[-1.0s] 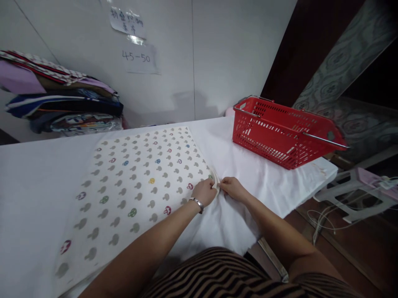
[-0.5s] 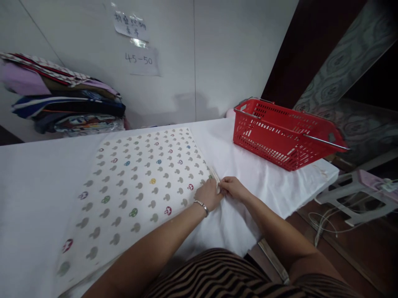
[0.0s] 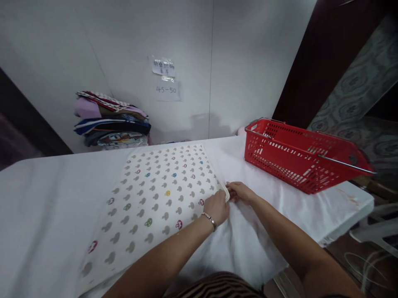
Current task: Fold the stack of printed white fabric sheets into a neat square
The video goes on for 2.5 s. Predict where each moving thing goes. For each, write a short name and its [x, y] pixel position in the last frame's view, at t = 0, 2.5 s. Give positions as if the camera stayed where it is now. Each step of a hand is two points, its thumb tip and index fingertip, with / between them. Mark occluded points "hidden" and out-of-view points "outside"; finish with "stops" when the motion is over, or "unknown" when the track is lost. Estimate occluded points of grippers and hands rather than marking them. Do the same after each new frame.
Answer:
white mushroom-print fabric sheet: [157, 197] [145, 180]
left hand: [224, 203]/[225, 199] outside
right hand: [226, 183]/[225, 189] [222, 99]/[222, 96]

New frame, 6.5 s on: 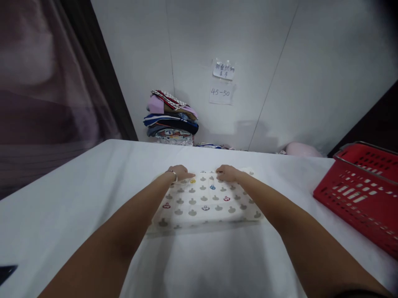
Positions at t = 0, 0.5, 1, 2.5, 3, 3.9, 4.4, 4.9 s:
white mushroom-print fabric sheet: [207, 199] [207, 196] [210, 197] [207, 208] [208, 228] stops
left hand: [194, 176]/[186, 178] [192, 173]/[186, 175] [166, 176]/[161, 172] unknown
right hand: [218, 178]/[216, 172] [217, 174]/[219, 171] [254, 171]/[258, 165] [285, 222]/[288, 226] [272, 206]/[272, 205] [267, 196]/[269, 194] [234, 210]/[235, 194] [240, 232]/[236, 212]

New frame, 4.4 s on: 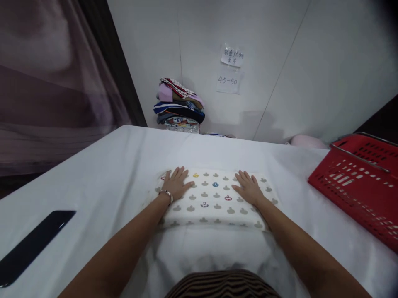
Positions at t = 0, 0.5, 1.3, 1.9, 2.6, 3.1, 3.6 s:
left hand: [192, 183]/[188, 171] [178, 193]/[173, 180] [181, 235]/[189, 216] [143, 211]/[139, 205] [151, 198]/[144, 197] [171, 173]/[168, 173] [172, 168]/[169, 173]
right hand: [233, 186]/[235, 175] [237, 203]/[235, 189] [220, 242]/[213, 218] [214, 242]/[205, 218] [197, 247]/[187, 224] [213, 205]/[208, 190] [225, 174]/[224, 172]

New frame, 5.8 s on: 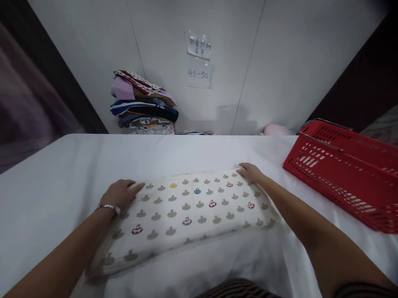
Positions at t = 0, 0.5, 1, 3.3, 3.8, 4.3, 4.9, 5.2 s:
white mushroom-print fabric sheet: [192, 207] [192, 207] [192, 176] [184, 184] [189, 174] [195, 180] [202, 194] [202, 191]
left hand: [143, 184]/[137, 185] [142, 179]/[132, 185] [166, 143]/[156, 137] unknown
right hand: [237, 170]/[239, 165] [240, 171]/[243, 166] [242, 164]/[246, 161] [192, 156]/[196, 150] [213, 164]/[215, 160] [238, 191]/[236, 183] [247, 215]/[242, 195] [245, 217]/[241, 195]

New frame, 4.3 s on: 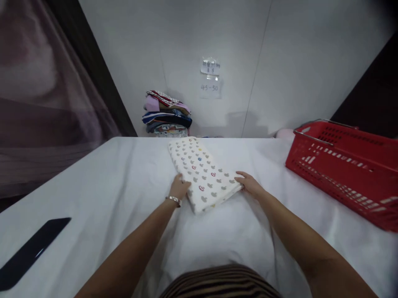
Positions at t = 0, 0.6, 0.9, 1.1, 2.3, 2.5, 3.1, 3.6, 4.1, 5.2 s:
right hand: [234, 180]/[234, 175] [239, 197]/[238, 184] [237, 199]/[237, 184] [237, 200]/[236, 183] [237, 197]/[237, 184] [236, 197]/[236, 184] [233, 191]/[232, 188] [232, 191]/[231, 182] [232, 193]/[228, 181] [234, 196]/[234, 195]

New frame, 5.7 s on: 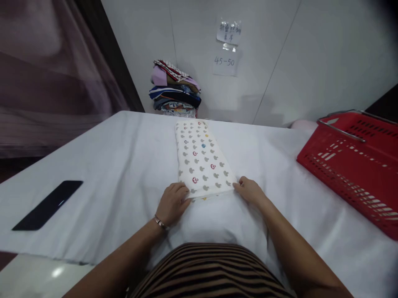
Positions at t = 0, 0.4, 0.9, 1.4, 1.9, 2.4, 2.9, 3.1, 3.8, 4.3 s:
left hand: [189, 200]/[190, 194] [181, 201]/[188, 195] [169, 207]/[174, 205] [164, 211]/[170, 208] [176, 168]/[174, 165] [178, 150]/[174, 149] [178, 148]/[175, 146] [179, 144]/[174, 144] [183, 140]/[180, 136] [185, 143]/[182, 139]
right hand: [235, 184]/[239, 187] [234, 186]/[237, 190] [226, 192]/[232, 195] [209, 191]/[213, 175] [218, 153]/[217, 152] [210, 149]/[213, 151] [214, 148]/[215, 150] [213, 145]/[214, 148] [202, 139]/[204, 132] [195, 129]/[201, 125]

